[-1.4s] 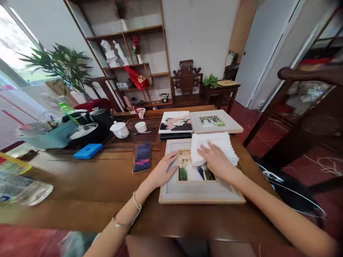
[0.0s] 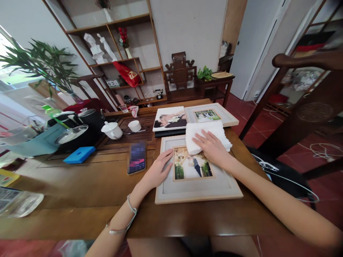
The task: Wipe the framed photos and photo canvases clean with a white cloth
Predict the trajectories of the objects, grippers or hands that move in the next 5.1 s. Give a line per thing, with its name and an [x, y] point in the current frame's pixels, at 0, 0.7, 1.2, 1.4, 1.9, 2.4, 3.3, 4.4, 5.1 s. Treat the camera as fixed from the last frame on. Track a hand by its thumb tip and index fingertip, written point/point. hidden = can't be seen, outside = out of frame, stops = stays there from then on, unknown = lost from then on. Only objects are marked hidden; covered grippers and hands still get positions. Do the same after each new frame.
white cloth: [207, 137] [209, 155] [209, 165] [207, 187] [202, 141] [205, 170] hidden hidden [211, 187]
right hand: [206, 146]/[193, 139] [206, 164]/[193, 161] [207, 179]/[193, 175] [211, 203]/[193, 203] [208, 149]/[192, 142] [220, 174]/[198, 177] unknown

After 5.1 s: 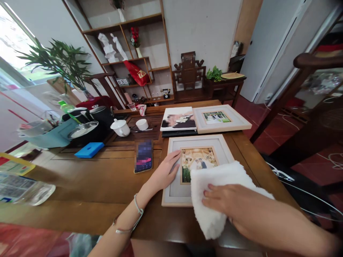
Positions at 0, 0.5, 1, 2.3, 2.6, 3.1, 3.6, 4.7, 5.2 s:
white cloth: [223, 194] [215, 146] [212, 176] [212, 146] [208, 171] [211, 148] [203, 146] [202, 168] [199, 139]
right hand: [229, 211]/[201, 204] [225, 157]/[204, 148] [233, 180]/[204, 178] [214, 159]/[195, 151] [220, 181]/[195, 181] [214, 160]/[196, 153] [207, 157]/[189, 150] [207, 180]/[190, 183] [199, 150]/[185, 145]

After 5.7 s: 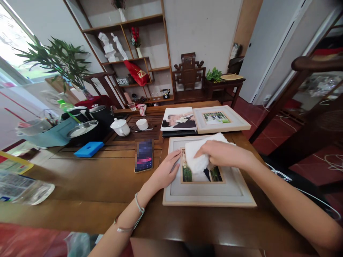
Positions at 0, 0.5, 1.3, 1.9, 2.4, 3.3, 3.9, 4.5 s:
white cloth: [206, 151] [209, 140] [221, 137] [209, 154] [214, 141] [222, 181] [222, 183] [229, 158]
right hand: [211, 156]/[196, 159] [207, 148]/[196, 148] [217, 143]/[208, 144] [212, 161]/[200, 164] [212, 147]/[198, 145] [228, 190]/[206, 187] [224, 195]/[204, 192] [225, 166]/[210, 160]

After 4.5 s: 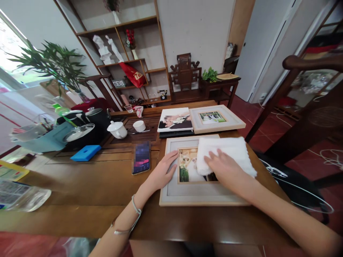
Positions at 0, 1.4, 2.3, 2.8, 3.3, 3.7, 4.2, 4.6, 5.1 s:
white cloth: [224, 156] [209, 181] [202, 180] [199, 179] [221, 178] [200, 183] [221, 183] [206, 157] [211, 182]
right hand: [220, 165]/[206, 159] [214, 198]/[193, 198] unknown

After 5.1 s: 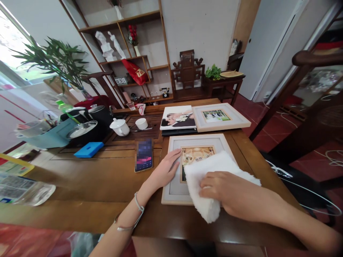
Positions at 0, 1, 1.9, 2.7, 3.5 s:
white cloth: [215, 181] [208, 166] [209, 170] [210, 173] hidden
right hand: [219, 194]/[208, 204] [213, 175]/[198, 179] [214, 182]/[200, 187] [217, 185]/[202, 191] unknown

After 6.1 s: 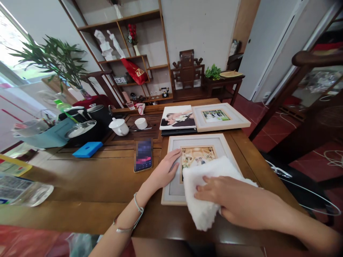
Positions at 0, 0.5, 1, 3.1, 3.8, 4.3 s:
white cloth: [214, 188] [198, 183] hidden [219, 165] [204, 168] [200, 145]
right hand: [222, 199]/[201, 200] [194, 197]/[179, 183] unknown

